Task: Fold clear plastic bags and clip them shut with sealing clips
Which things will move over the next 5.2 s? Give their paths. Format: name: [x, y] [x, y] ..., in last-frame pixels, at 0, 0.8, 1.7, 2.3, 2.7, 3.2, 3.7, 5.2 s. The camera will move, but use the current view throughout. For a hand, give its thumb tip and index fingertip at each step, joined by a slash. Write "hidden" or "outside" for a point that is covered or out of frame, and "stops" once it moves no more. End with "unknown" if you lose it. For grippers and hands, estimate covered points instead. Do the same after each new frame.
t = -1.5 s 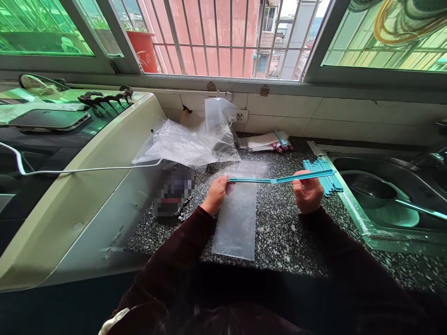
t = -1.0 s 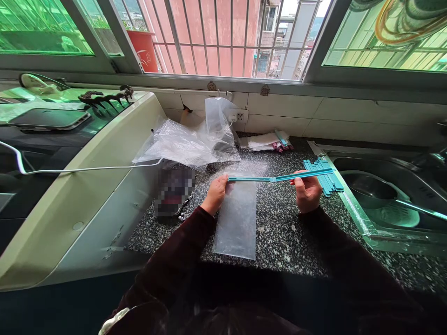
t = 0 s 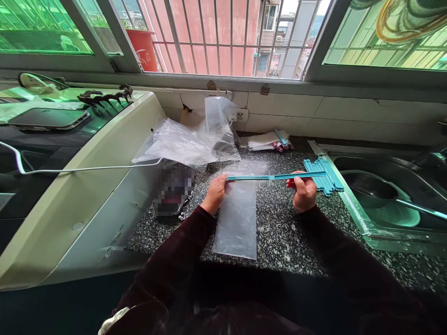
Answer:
teal sealing clip: [271, 178] [271, 177] [274, 185] [274, 186] [290, 176] [275, 181] [273, 187] [267, 188]
narrow folded clear plastic bag: [237, 216] [237, 214] [237, 216] [237, 216] [243, 216] [246, 215] [241, 219] [241, 213]
left hand: [230, 170]/[230, 180] [229, 170]/[229, 180] [232, 172]/[233, 183] [233, 173]/[233, 183] [242, 187]/[241, 184] [242, 186]/[244, 184] [243, 185]/[242, 189] [238, 183]/[233, 186]
right hand: [295, 176]/[294, 175] [294, 175]/[293, 174] [270, 188]/[272, 180] [270, 187]/[271, 185] [284, 177]/[285, 175] [274, 182]/[275, 181] [269, 188]/[269, 187] [267, 192]/[269, 186]

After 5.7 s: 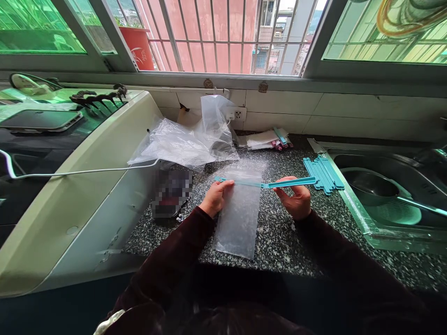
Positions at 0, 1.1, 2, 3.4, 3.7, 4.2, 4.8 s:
teal sealing clip: [264, 185] [257, 186] [250, 186] [245, 186] [245, 186] [244, 186] [249, 188]
narrow folded clear plastic bag: [239, 213] [241, 219] stops
left hand: [235, 182]/[230, 184] [241, 186]/[236, 191] [242, 188]/[238, 192] [245, 189]/[239, 195] [245, 190]/[242, 193] [244, 188]/[241, 194] [241, 183]/[236, 190]
right hand: [274, 187]/[274, 186] [269, 192]/[268, 189] [265, 193]/[263, 191] [261, 195]/[259, 193] [261, 194]/[258, 192] [261, 195]/[257, 194] [264, 191]/[268, 177]

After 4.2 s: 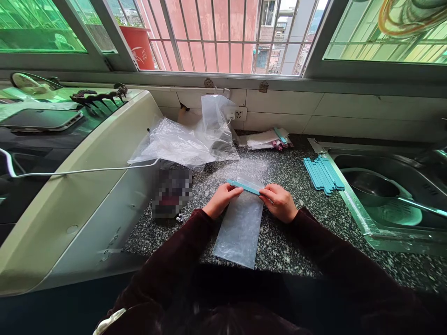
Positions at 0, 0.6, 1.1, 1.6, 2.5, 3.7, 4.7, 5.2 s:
teal sealing clip: [244, 186] [248, 188] [249, 189] [248, 188] [262, 176] [252, 192] [236, 173] [238, 176]
narrow folded clear plastic bag: [240, 221] [240, 221] [240, 221] [240, 220] [254, 203] [247, 225] [244, 198] [244, 200]
left hand: [244, 188]/[241, 194] [241, 183]/[236, 189] [243, 186]/[240, 189] [241, 187]/[238, 188] [251, 203]/[234, 210] [247, 191]/[244, 194] [230, 175]/[230, 178] [232, 176]/[231, 179]
right hand: [261, 195]/[257, 194] [264, 191]/[268, 177] [260, 199]/[264, 195] [262, 197]/[267, 199] [276, 184]/[278, 182] [262, 194]/[264, 192] [258, 204]/[262, 208] [257, 206]/[260, 210]

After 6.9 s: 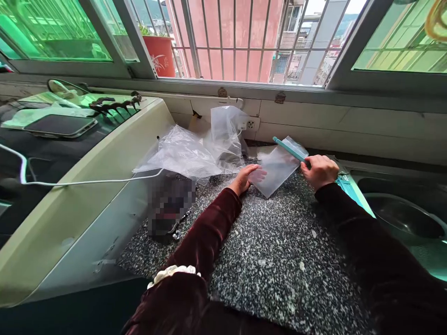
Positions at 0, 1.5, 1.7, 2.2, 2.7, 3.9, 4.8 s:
teal sealing clip: [291, 152] [301, 150] stops
narrow folded clear plastic bag: [277, 167] [283, 152] stops
wide clear zip bag: [228, 131] [227, 134] [227, 137] [254, 154] [236, 217] [260, 214] [248, 226]
left hand: [260, 164]/[261, 168] [217, 113]/[208, 108] [218, 114]/[218, 117] [233, 118]/[233, 123] [220, 184]/[220, 187] [223, 193]/[225, 193] [205, 192]/[206, 195]
right hand: [302, 162]/[304, 161] [259, 141]/[259, 144] [253, 145]/[253, 148] [293, 145]/[290, 142] [302, 204]/[298, 195] [311, 213]/[309, 215] [285, 208]/[284, 213]

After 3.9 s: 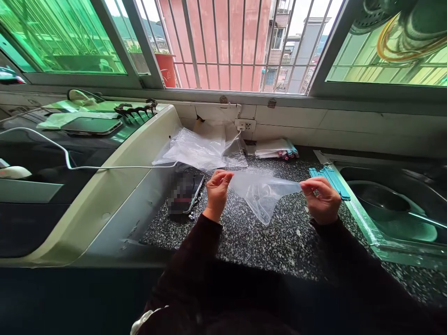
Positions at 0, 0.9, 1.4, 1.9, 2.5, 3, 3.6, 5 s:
wide clear zip bag: [262, 192] [252, 203] [243, 213] [257, 179] [256, 184] [266, 201] [266, 189] [269, 223]
left hand: [232, 174]/[234, 175] [218, 174]/[218, 177] [215, 171]/[217, 179] [225, 172]/[235, 173] [239, 185]/[241, 185] [246, 193]/[248, 193] [241, 187]/[241, 185] [240, 222]/[247, 226]
right hand: [302, 184]/[300, 187] [282, 186]/[281, 193] [282, 186]/[278, 194] [299, 183]/[300, 188] [289, 192]/[283, 201] [283, 198]/[283, 204] [296, 185]/[297, 189] [285, 192]/[284, 193]

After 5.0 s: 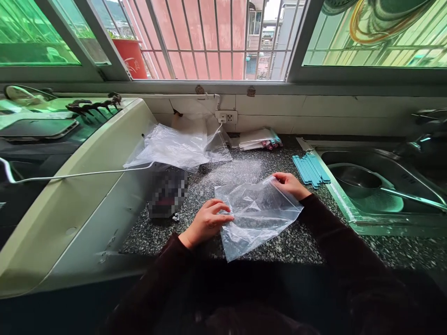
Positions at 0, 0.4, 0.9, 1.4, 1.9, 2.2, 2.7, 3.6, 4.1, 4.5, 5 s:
wide clear zip bag: [257, 214] [263, 221] [255, 211] [254, 212] [249, 222] [244, 219] [238, 207] [252, 213] [253, 215] [252, 225] [246, 226]
left hand: [227, 218]/[234, 220] [228, 225]/[236, 228] [215, 198]/[222, 190] [225, 186]/[224, 191] [246, 185]/[244, 184] [238, 176]/[237, 182] [222, 169]/[221, 174] [228, 178]/[224, 185] [227, 177]/[225, 181] [232, 181]/[228, 186] [231, 180]/[227, 184]
right hand: [269, 182]/[269, 183] [269, 179]/[271, 181] [275, 173]/[275, 174] [275, 174]/[276, 176] [268, 179]/[269, 180] [270, 176]/[271, 179] [268, 183]/[272, 191] [283, 181]/[287, 186] [282, 182]/[285, 186] [248, 185]/[249, 179] [242, 187]/[247, 190]

